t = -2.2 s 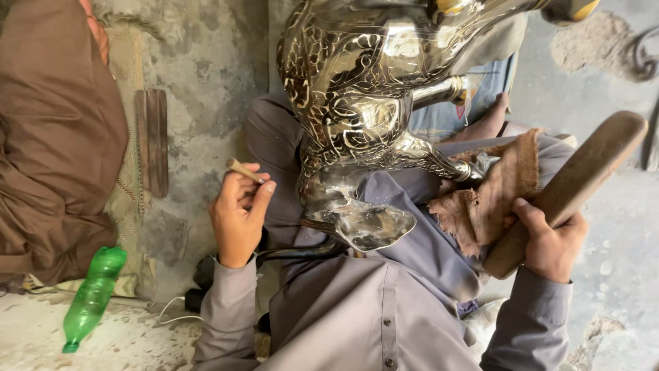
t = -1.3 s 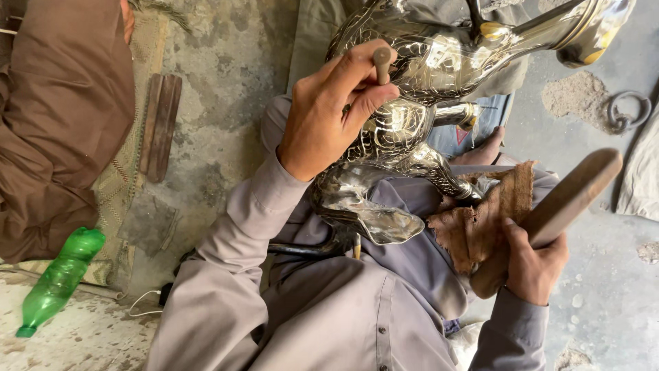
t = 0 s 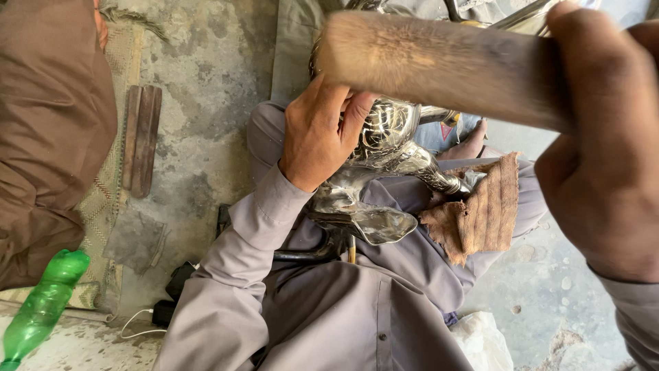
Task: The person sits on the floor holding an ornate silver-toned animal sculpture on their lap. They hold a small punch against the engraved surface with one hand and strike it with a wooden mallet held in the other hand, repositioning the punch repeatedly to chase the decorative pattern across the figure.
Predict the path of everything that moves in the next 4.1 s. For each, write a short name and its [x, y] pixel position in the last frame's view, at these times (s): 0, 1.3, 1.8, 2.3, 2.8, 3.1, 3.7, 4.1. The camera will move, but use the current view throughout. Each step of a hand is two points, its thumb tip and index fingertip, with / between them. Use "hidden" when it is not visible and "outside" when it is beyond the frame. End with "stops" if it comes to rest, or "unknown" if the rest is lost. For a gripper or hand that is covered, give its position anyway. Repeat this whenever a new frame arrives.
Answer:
small metal punch with tan handle: hidden [368, 76] [367, 87] [371, 89] [296, 104] [272, 160] [335, 145] [432, 145]
flat wooden mallet stick: [505, 80] [589, 74] [505, 79] [503, 72] [504, 124] [547, 197] [549, 210] [539, 210]
left hand: [376, 91]/[363, 77] [376, 96]/[366, 62] [374, 98]/[367, 62] [379, 101]/[374, 64] [316, 114]/[305, 104] [286, 163]/[274, 150] [353, 153]/[343, 130] [431, 170]/[449, 136]
right hand: [603, 109]/[581, 14] [596, 96]/[572, 43] [589, 103]/[556, 39] [588, 102]/[559, 42] [520, 146]/[538, 125] [505, 209]/[513, 212] [510, 214]/[509, 216] [497, 224]/[505, 219]

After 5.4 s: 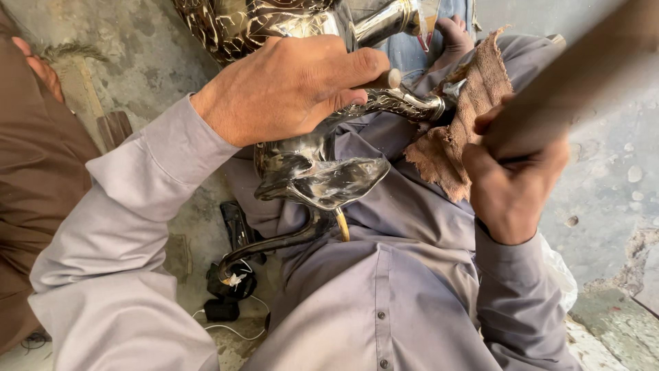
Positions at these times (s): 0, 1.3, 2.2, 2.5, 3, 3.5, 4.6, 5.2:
small metal punch with tan handle: [385, 80] [378, 82] [377, 81] [377, 82] [377, 82] [312, 126] [295, 123] [183, 109]
flat wooden mallet stick: [571, 82] [595, 94] [600, 98] [473, 108] [490, 110] [473, 124] [483, 111] [529, 82]
left hand: [361, 103]/[380, 65] [362, 105]/[382, 69] [362, 103]/[382, 65] [362, 100]/[385, 62] [360, 101]/[376, 62] [329, 112]/[322, 101] [311, 118]/[310, 102] [212, 108]/[179, 94]
right hand: [477, 146]/[512, 106] [481, 140]/[510, 103] [488, 140]/[529, 99] [498, 134]/[527, 97] [507, 142]/[525, 107] [505, 131]/[522, 101] [500, 125]/[527, 103] [499, 137]/[534, 123]

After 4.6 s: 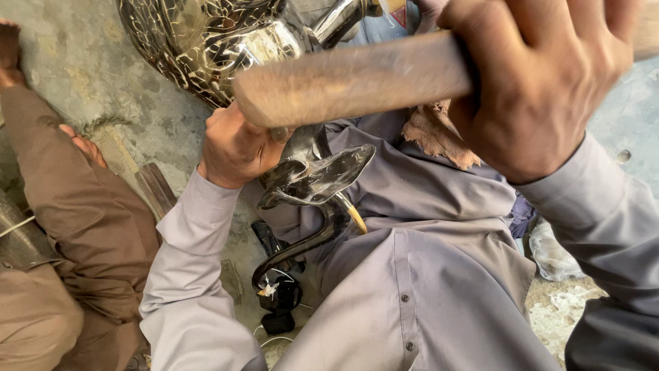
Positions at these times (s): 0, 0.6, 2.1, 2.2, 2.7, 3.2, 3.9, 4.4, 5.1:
small metal punch with tan handle: [276, 132] [168, 144] [196, 2] [196, 3] hidden hidden outside outside outside
flat wooden mallet stick: [432, 68] [500, 26] outside outside outside outside outside outside outside
left hand: [291, 124]/[283, 109] [192, 136]/[163, 132] outside outside outside outside outside outside outside
right hand: [456, 77]/[469, 47] [485, 91]/[519, 67] outside outside outside outside outside outside outside

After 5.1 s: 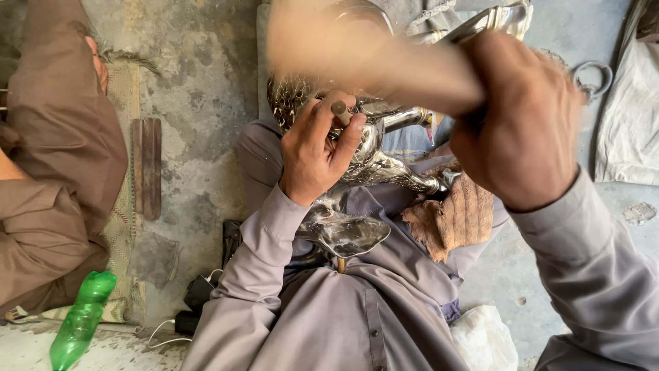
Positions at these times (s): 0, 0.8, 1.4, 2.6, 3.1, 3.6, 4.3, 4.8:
small metal punch with tan handle: [342, 113] [342, 119] [341, 115] [339, 123] [319, 139] [326, 136] [291, 152] [267, 164]
flat wooden mallet stick: [422, 70] [449, 82] [441, 54] [461, 110] [485, 114] [468, 116] [496, 153] [414, 172]
left hand: [360, 116]/[347, 107] [360, 118]/[347, 111] [356, 116]/[347, 101] [355, 121]/[338, 119] [341, 135]/[322, 125] [346, 136]/[334, 127] [337, 138]/[323, 120] [280, 161]/[264, 145]
right hand: [458, 93]/[469, 69] [464, 83]/[464, 60] [458, 91]/[459, 52] [489, 124]/[482, 82] [502, 108]/[485, 74] [485, 108]/[462, 73] [518, 146]/[505, 118] [433, 199]/[439, 171]

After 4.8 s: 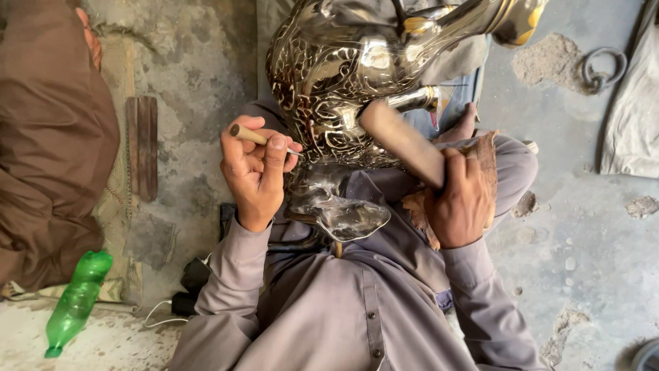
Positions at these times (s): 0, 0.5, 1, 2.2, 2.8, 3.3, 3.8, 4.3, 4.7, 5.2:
small metal punch with tan handle: [265, 141] [286, 137] [286, 144] [287, 136] [348, 103] [354, 101] [349, 106] [353, 98] [354, 101] [356, 108]
flat wooden mallet stick: [417, 155] [394, 180] [488, 190] [488, 190] [500, 182] [478, 69] [451, 78] [422, 62] [506, 90] [440, 97]
left hand: [278, 138]/[262, 122] [302, 136]/[282, 112] [276, 136]/[288, 120] [296, 140]/[285, 113] [372, 108]/[354, 97] [377, 106]/[362, 104] [372, 105]/[355, 100] [373, 106]/[356, 106] [373, 106]/[355, 106] [375, 128]/[364, 111]
right hand: [435, 184]/[443, 154] [409, 200]/[419, 174] [455, 209]/[466, 202] [455, 209]/[467, 205] [461, 204]/[487, 196] [515, 111]/[540, 41] [515, 95]/[503, 52] [520, 95]/[506, 71] [525, 101]/[521, 71] [499, 122]/[516, 74]

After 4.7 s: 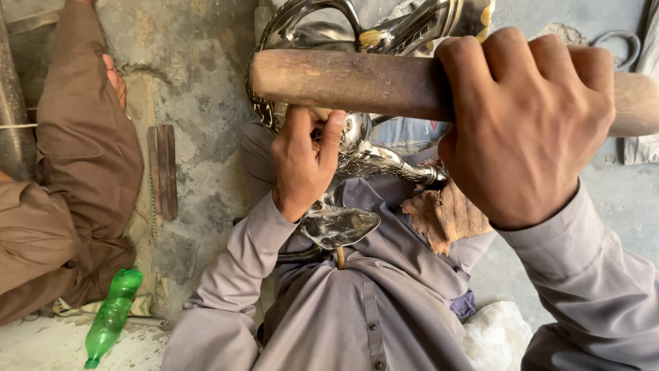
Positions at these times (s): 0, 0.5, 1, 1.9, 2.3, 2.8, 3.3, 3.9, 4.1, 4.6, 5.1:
small metal punch with tan handle: [322, 113] [327, 120] [331, 126] [330, 131] [275, 151] [212, 174] [225, 185] [225, 162] [218, 111] outside outside
flat wooden mallet stick: [453, 90] [383, 103] [377, 85] [425, 99] [436, 113] [539, 149] [526, 172] [524, 173] [522, 169] [554, 137] outside
left hand: [340, 117]/[326, 118] [348, 137]/[336, 122] [347, 132]/[335, 118] [347, 132]/[336, 120] [344, 133]/[336, 117] [222, 168]/[207, 161] [228, 187]/[226, 173] [245, 172]/[213, 145] [245, 128]/[210, 95] [271, 11]/outside [282, 7]/outside
right hand: [475, 98]/[460, 70] [449, 121]/[446, 74] [445, 119]/[441, 75] [451, 118]/[438, 74] [470, 111]/[465, 93] [484, 178]/[494, 176] [484, 186]/[487, 183] [483, 183]/[487, 180] [483, 179]/[487, 176] [498, 163]/[526, 149] [447, 29]/[470, 5]

